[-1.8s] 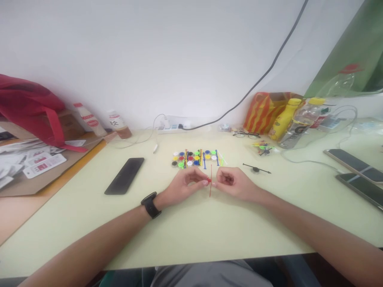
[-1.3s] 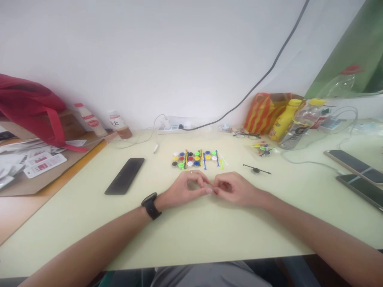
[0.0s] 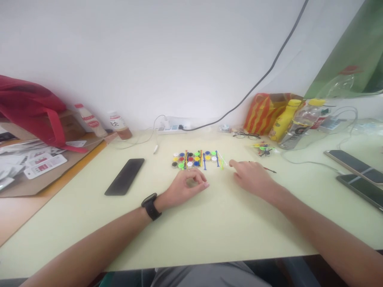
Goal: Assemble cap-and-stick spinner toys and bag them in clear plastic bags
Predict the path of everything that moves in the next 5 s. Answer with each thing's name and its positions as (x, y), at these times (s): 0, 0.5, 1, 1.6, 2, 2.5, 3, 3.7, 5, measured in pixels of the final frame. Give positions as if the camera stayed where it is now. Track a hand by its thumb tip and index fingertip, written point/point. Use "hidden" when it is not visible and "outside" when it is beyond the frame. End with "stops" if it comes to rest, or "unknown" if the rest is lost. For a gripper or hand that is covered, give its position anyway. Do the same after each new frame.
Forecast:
red cap-and-stick spinner: (245, 175) (254, 168) stops
yellow round cap: (208, 158) (208, 158) (208, 158) (208, 158) (208, 158) (208, 158) (208, 158) (208, 158) (210, 173)
right hand: (239, 173)/(232, 169) (223, 179)/(226, 182) (222, 175)/(221, 168) (224, 173)/(222, 162) (220, 175)/(216, 165) (221, 172)/(217, 162) (223, 168)/(216, 164) (228, 163)/(220, 164) (224, 167)/(236, 177)

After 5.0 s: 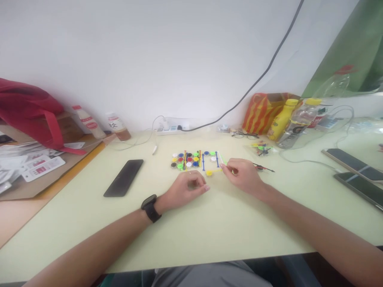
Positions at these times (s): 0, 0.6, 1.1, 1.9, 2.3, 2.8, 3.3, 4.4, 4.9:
yellow plastic stick: (217, 168) (207, 182) (201, 183) (199, 183) (204, 180) (206, 187) (206, 192) (209, 180) (207, 179)
yellow round cap: (209, 173) (205, 187) (205, 185) (203, 181) (203, 180) (205, 187) (209, 185) (209, 177) (207, 176)
left hand: (210, 188)/(204, 191) (210, 191)/(206, 189) (211, 190)/(211, 186) (207, 186)/(208, 183) (208, 185)/(208, 182) (208, 191)/(210, 190) (209, 188)/(212, 186) (207, 184)/(207, 177) (206, 181)/(205, 176)
right hand: (223, 167)/(235, 177) (217, 182)/(230, 187) (212, 186)/(211, 187) (216, 183)/(209, 182) (217, 181)/(210, 184) (213, 188)/(213, 190) (215, 178)/(210, 177) (213, 181)/(211, 175) (213, 187)/(204, 173)

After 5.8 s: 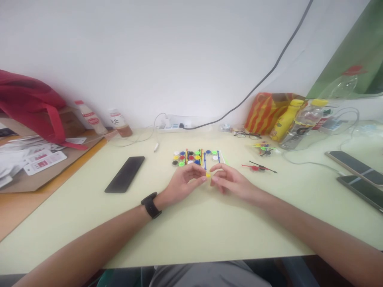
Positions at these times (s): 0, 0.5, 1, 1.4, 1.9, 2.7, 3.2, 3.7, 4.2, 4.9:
yellow plastic stick: (209, 179) (210, 183) (211, 184) (210, 180) (207, 176) (209, 176) (211, 182) (209, 182) (208, 185) (213, 194)
yellow round cap: (208, 175) (208, 175) (210, 177) (210, 178) (207, 175) (209, 175) (209, 177) (209, 181) (208, 184) (209, 189)
left hand: (206, 180)/(206, 175) (206, 180)/(206, 175) (208, 183)/(208, 178) (208, 183)/(208, 178) (207, 180)/(206, 175) (207, 181)/(207, 176) (208, 182)/(208, 178) (209, 185)/(207, 182) (211, 191)/(206, 189) (208, 189)/(208, 192)
right hand: (213, 178)/(211, 175) (219, 174)/(217, 174) (213, 181)/(219, 179) (214, 179)/(214, 173) (221, 169)/(228, 181) (217, 173)/(215, 169) (214, 179)/(220, 179) (216, 175)/(220, 176) (213, 189)/(208, 188) (213, 193)/(212, 193)

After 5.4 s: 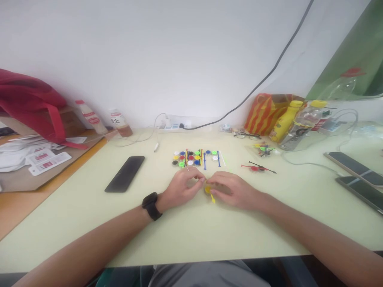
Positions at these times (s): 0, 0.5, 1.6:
yellow plastic stick: (211, 194) (211, 192) (250, 178)
yellow round cap: (208, 190) (209, 190) (248, 177)
right hand: (213, 193)/(207, 190) (209, 196)/(210, 200) (251, 180)/(251, 180)

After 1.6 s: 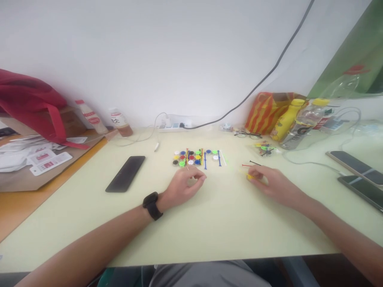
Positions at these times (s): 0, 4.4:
white plastic stick: (224, 158) (219, 170)
white round cap: (215, 157) (212, 174)
left hand: (203, 178)/(205, 182) (263, 274)/(268, 264)
right hand: (253, 180)/(252, 180) (231, 170)/(222, 174)

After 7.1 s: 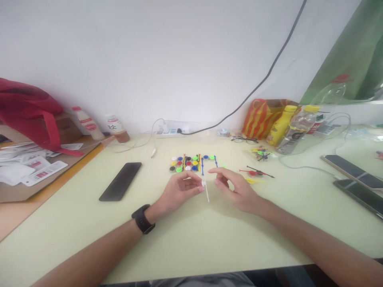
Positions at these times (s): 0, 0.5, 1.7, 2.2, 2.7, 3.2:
right hand: (217, 182)/(208, 175) (216, 184)/(222, 201) (217, 176)/(228, 191) (209, 191)/(209, 186) (213, 184)/(222, 198) (209, 192)/(211, 193)

